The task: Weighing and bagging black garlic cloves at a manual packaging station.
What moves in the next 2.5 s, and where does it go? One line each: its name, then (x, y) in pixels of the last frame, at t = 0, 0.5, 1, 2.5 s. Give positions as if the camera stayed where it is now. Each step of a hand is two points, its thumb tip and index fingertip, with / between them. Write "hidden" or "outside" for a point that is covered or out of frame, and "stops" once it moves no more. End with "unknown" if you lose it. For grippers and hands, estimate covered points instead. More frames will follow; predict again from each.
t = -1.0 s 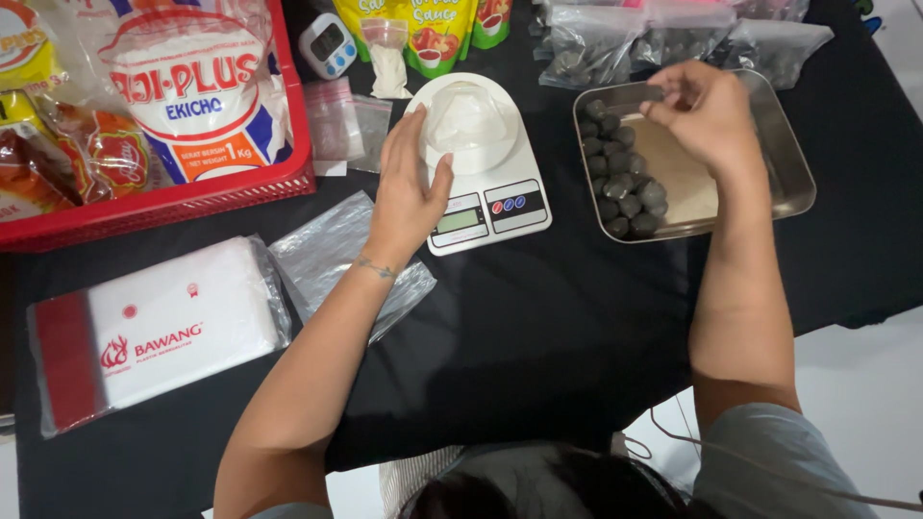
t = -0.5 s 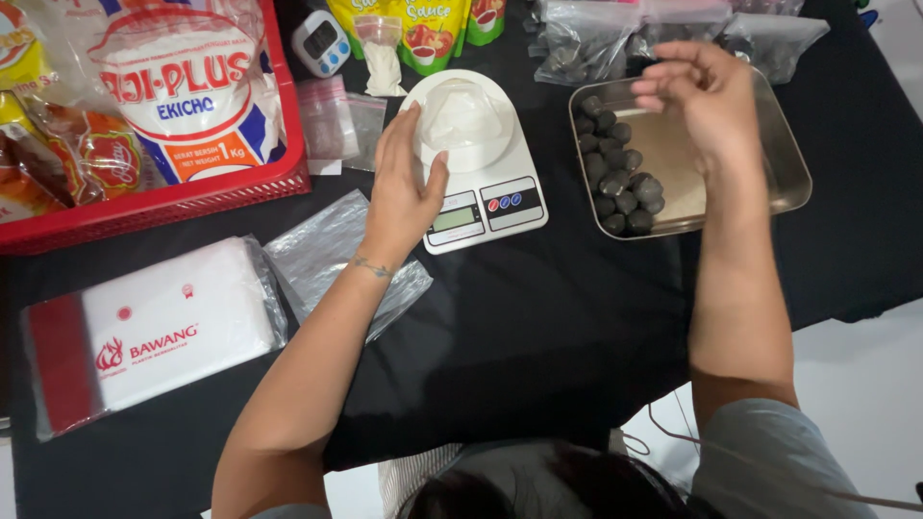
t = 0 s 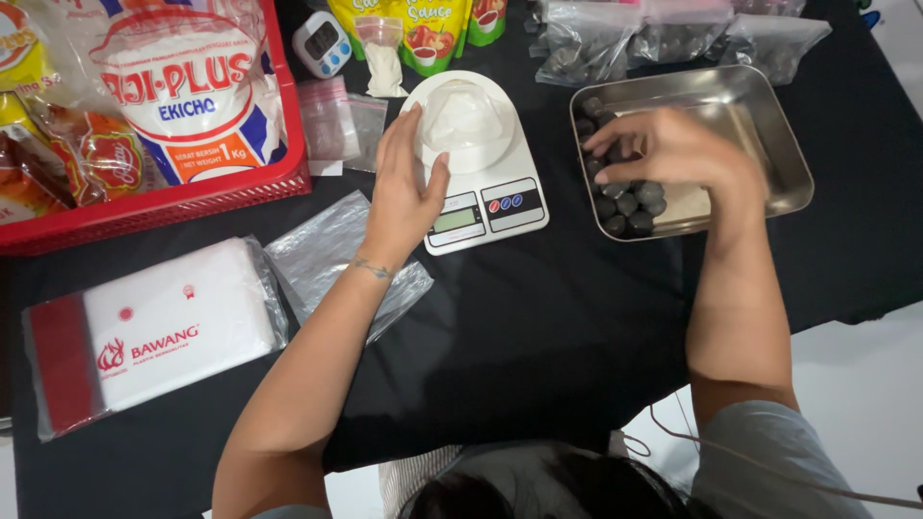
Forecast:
black garlic clove: hidden (643, 66) (669, 59) (664, 59)
right hand: (600, 182)/(597, 151) (631, 85)/(640, 49) (634, 79)/(692, 48) (635, 78)/(670, 40)

